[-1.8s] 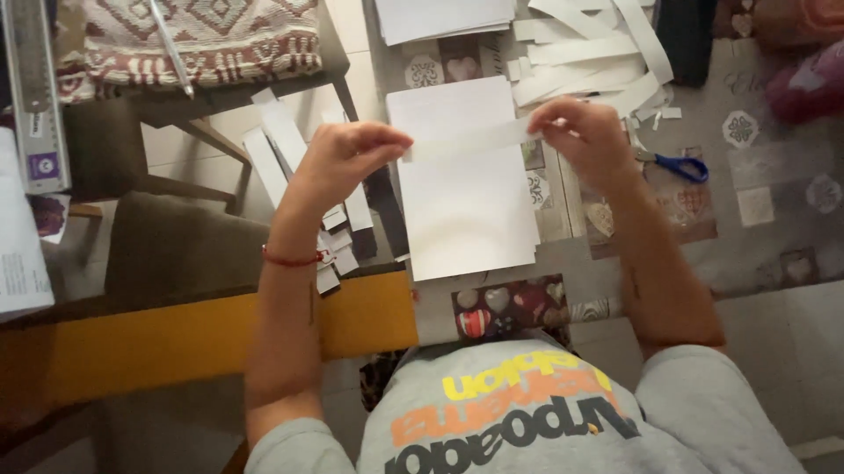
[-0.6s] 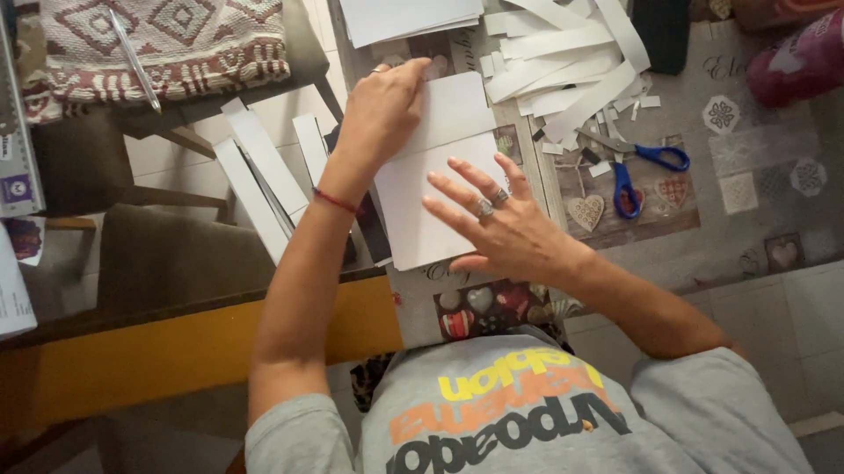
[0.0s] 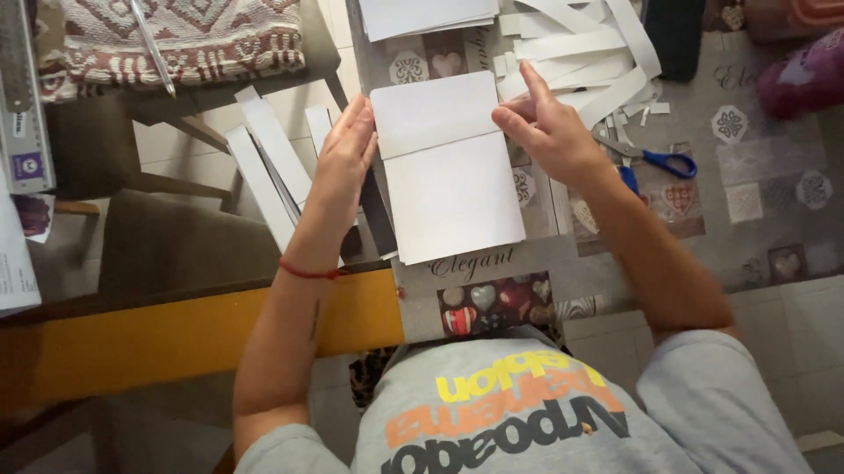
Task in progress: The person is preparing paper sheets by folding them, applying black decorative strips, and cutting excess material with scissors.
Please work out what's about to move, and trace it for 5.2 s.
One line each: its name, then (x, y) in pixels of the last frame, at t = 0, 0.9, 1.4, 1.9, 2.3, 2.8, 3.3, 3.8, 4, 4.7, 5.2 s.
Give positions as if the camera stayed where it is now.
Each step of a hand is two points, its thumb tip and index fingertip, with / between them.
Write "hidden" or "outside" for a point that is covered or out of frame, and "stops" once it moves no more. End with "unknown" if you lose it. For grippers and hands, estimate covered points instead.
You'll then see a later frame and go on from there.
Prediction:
black adhesive strip, initially white-backed: (439, 133) (438, 132) (442, 120) (442, 120) (441, 117) (449, 119) (474, 103) (579, 105) (591, 118) (586, 129) (622, 110)
blue-handled scissors: (632, 154) (632, 154) (632, 154) (632, 154) (632, 154) (632, 154) (632, 154) (632, 154) (633, 156) (676, 175) (635, 171)
left hand: (366, 115)/(361, 97) (415, 176)/(386, 101) (411, 175)/(386, 106) (412, 177)/(370, 106) (412, 176)/(371, 114) (409, 176)/(390, 123) (429, 162)/(415, 132) (518, 141)/(528, 139) (516, 143)/(519, 138) (521, 128)/(515, 131) (543, 110)/(536, 120)
right hand: (495, 112)/(526, 61) (481, 133)/(482, 112) (495, 128)/(502, 98) (499, 114)/(506, 86) (498, 117)/(503, 89) (519, 104)/(509, 86) (521, 98)/(527, 68) (573, 182)/(586, 163) (643, 193)/(669, 161) (652, 210)/(682, 195) (623, 217)/(600, 203)

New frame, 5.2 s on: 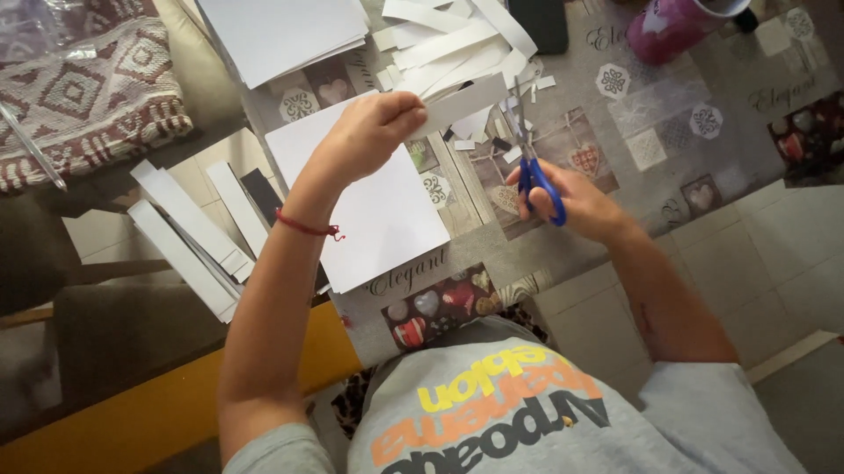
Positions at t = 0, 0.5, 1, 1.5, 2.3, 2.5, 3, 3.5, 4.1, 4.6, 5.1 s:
black adhesive strip, initially white-backed: (451, 107) (459, 117) (461, 116) (448, 115) (355, 146) (339, 137) (299, 134) (309, 129) (308, 124) stops
blue-handled scissors: (526, 149) (521, 141) (525, 143) (538, 136) (516, 118) stops
left hand: (422, 114)/(423, 124) (435, 120)/(440, 127) (443, 116)/(444, 124) (430, 117)/(432, 124) (357, 164)/(353, 155) (333, 159)/(320, 131) (306, 157)/(298, 126) (343, 170)/(298, 117) (352, 175)/(304, 117) stops
right hand: (526, 195)/(510, 185) (514, 190)/(505, 178) (512, 190)/(515, 188) (518, 172)/(528, 175) (353, 108)/(344, 96) (321, 118)/(309, 111) (303, 135)/(300, 130) (307, 137)/(301, 123) (306, 135)/(301, 119) (309, 137)/(301, 122) (309, 137)/(303, 127)

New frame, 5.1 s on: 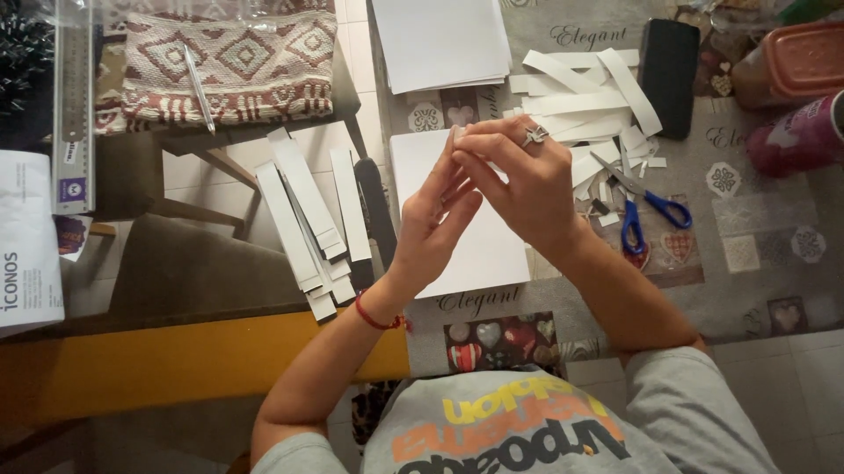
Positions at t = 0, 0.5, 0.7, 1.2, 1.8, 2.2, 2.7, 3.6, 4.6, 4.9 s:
black adhesive strip, initially white-backed: (462, 140) (461, 138) (463, 139) (463, 145) (461, 143) (469, 174) (465, 145) (430, 140) (460, 158) (458, 171)
white backing paper strip: hidden hidden hidden hidden hidden (481, 157) (618, 119) (610, 141) stops
left hand: (478, 197)/(455, 136) (481, 199)/(456, 136) (482, 198)/(456, 135) (482, 200)/(460, 137) (472, 195)/(451, 135) (453, 181)/(457, 168) (407, 159)/(413, 158) (388, 151)/(393, 149) (406, 166)/(409, 158) (409, 169)/(412, 164)
right hand: (457, 153)/(458, 143) (458, 153)/(460, 141) (462, 149)/(462, 140) (463, 147)/(463, 138) (458, 151)/(460, 147) (477, 169)/(480, 171) (689, 109)/(685, 110) (454, 189)/(492, 123) (507, 163)/(500, 157) (511, 152)/(513, 162)

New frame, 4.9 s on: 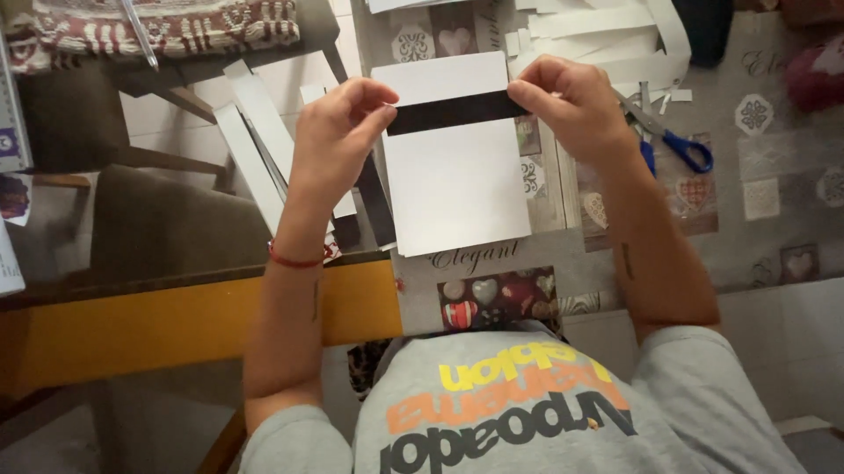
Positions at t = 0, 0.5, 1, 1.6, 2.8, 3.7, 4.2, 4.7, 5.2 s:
black adhesive strip, initially white-backed: (451, 112) (446, 156) (448, 172) (453, 117) (440, 107) stops
left hand: (394, 111)/(396, 104) (389, 141)/(391, 129) (401, 151)/(408, 134) (393, 113)/(397, 104) (379, 96)/(380, 102) (385, 100)/(379, 103) stops
right hand: (514, 87)/(516, 99) (498, 136)/(500, 149) (489, 145)/(495, 169) (512, 101)/(517, 113) (483, 91)/(505, 96) stops

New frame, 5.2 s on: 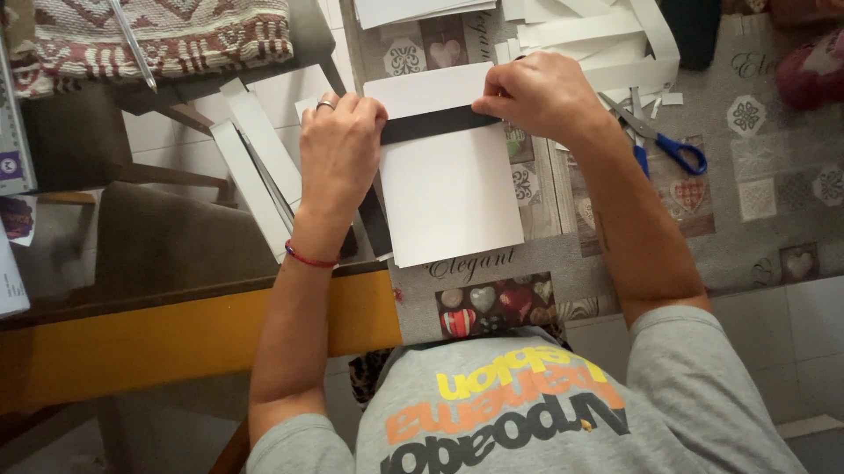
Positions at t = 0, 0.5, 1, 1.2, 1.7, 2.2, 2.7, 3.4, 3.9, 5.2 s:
black adhesive strip, initially white-backed: (434, 122) (435, 122) (436, 123) (438, 123) (440, 122) (442, 133) (440, 155) hidden hidden hidden
white paper sheet: (443, 163) (443, 163) (443, 163) (443, 163) (443, 163) (448, 172) (449, 190) outside outside outside
white-backed adhesive strip: (305, 105) (305, 105) (305, 105) (305, 105) (305, 105) (305, 105) (305, 105) (305, 105) (305, 105) (374, 102)
left hand: (379, 117)/(374, 117) (376, 118)/(374, 117) (383, 125)/(366, 117) (380, 128)/(360, 124) (352, 118)/(363, 120) (341, 125)/(370, 84) (335, 115)/(359, 81) (285, 91)/(292, 53) (255, 78)/(256, 45) (380, 123)/(392, 105)
right hand: (474, 105)/(495, 106) (474, 105)/(495, 104) (468, 110)/(500, 102) (481, 108)/(514, 104) (511, 97)/(516, 90) (467, 272)/(450, 214) (484, 270)/(464, 249) outside (416, 19)/outside (397, 36)/(402, 29)

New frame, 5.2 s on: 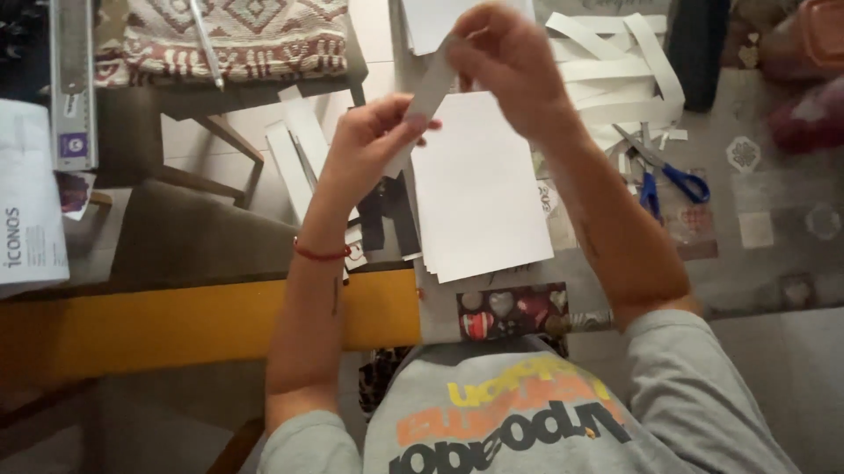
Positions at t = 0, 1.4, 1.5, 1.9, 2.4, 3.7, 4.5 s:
white-backed adhesive strip: (422, 105) (576, 314) (607, 279) (587, 222) (634, 295) (482, 119) (485, 130)
left hand: (426, 123)/(436, 110) (420, 97)/(414, 73) (385, 110)/(384, 111) (407, 151)/(399, 158) (412, 206)/(408, 218) (483, 145)/(488, 109) (427, 169)/(402, 75)
right hand: (447, 52)/(453, 46) (532, 277)/(492, 251) (556, 229)/(528, 192) (543, 174)/(522, 124) (581, 249)/(548, 203) (484, 120)/(491, 105) (550, 125)/(550, 122)

